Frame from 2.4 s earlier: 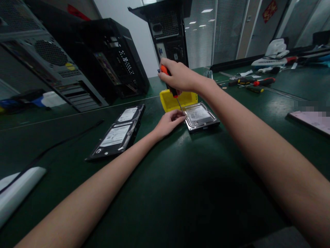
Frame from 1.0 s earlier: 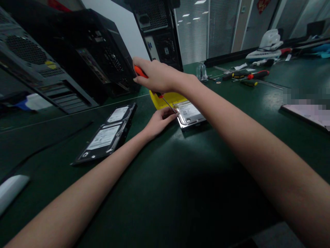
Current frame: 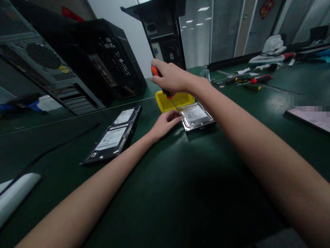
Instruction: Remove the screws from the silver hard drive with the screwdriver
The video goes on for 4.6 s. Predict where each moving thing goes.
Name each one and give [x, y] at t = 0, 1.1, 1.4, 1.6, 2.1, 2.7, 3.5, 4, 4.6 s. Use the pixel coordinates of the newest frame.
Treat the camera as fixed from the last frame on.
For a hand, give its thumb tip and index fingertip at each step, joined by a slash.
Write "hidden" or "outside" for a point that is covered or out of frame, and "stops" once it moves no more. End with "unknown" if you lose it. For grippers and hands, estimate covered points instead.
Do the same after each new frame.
orange and black screwdriver: [167, 92] [163, 95] [160, 97] [168, 91] [165, 91] [166, 91] [166, 91] [168, 91] [170, 89]
right hand: [153, 78]/[153, 77] [147, 84]/[148, 79] [143, 85]/[146, 82] [153, 76]/[155, 75] [151, 79]/[153, 77] [152, 80]/[153, 78] [151, 74]/[154, 76] [155, 77]/[156, 74] [159, 75]/[159, 72]

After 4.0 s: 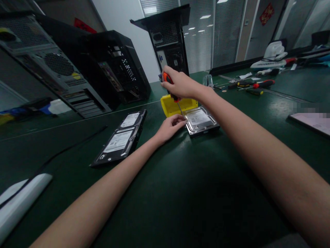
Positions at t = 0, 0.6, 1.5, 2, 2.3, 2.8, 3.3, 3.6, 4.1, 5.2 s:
right hand: [163, 84]/[163, 81] [167, 82]/[166, 78] [166, 85]/[164, 79] [166, 87]/[164, 79] [167, 86]/[164, 78] [169, 85]/[166, 77] [170, 82]/[167, 79] [169, 82]/[166, 79] [163, 76]/[165, 80] [163, 76]/[163, 80]

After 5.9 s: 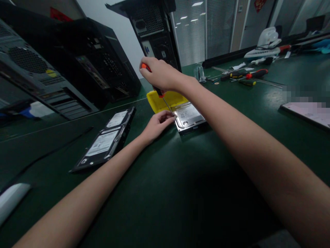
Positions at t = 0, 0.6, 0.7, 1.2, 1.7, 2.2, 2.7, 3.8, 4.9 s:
right hand: [142, 70]/[140, 73] [142, 70]/[142, 76] [142, 70]/[142, 75] [143, 73]/[142, 75] [153, 75]/[150, 69] [148, 75]/[149, 74] [146, 77]/[145, 77] [138, 71]/[146, 79] [141, 73]/[149, 76]

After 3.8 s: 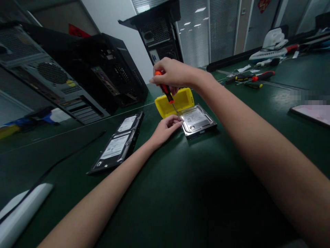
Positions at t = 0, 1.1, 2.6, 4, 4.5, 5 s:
right hand: [151, 80]/[157, 87] [153, 82]/[160, 84] [155, 85]/[158, 90] [149, 89]/[148, 83] [149, 83]/[153, 87] [145, 88]/[154, 89]

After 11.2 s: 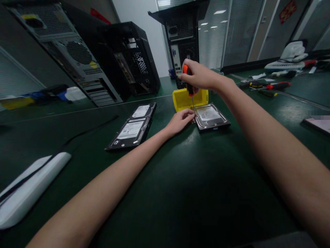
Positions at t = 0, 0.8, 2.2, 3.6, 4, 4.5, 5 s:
right hand: [178, 77]/[184, 76] [179, 78]/[185, 76] [180, 79]/[186, 75] [180, 78]/[187, 75] [180, 68]/[186, 74] [173, 75]/[184, 78] [172, 76]/[184, 77]

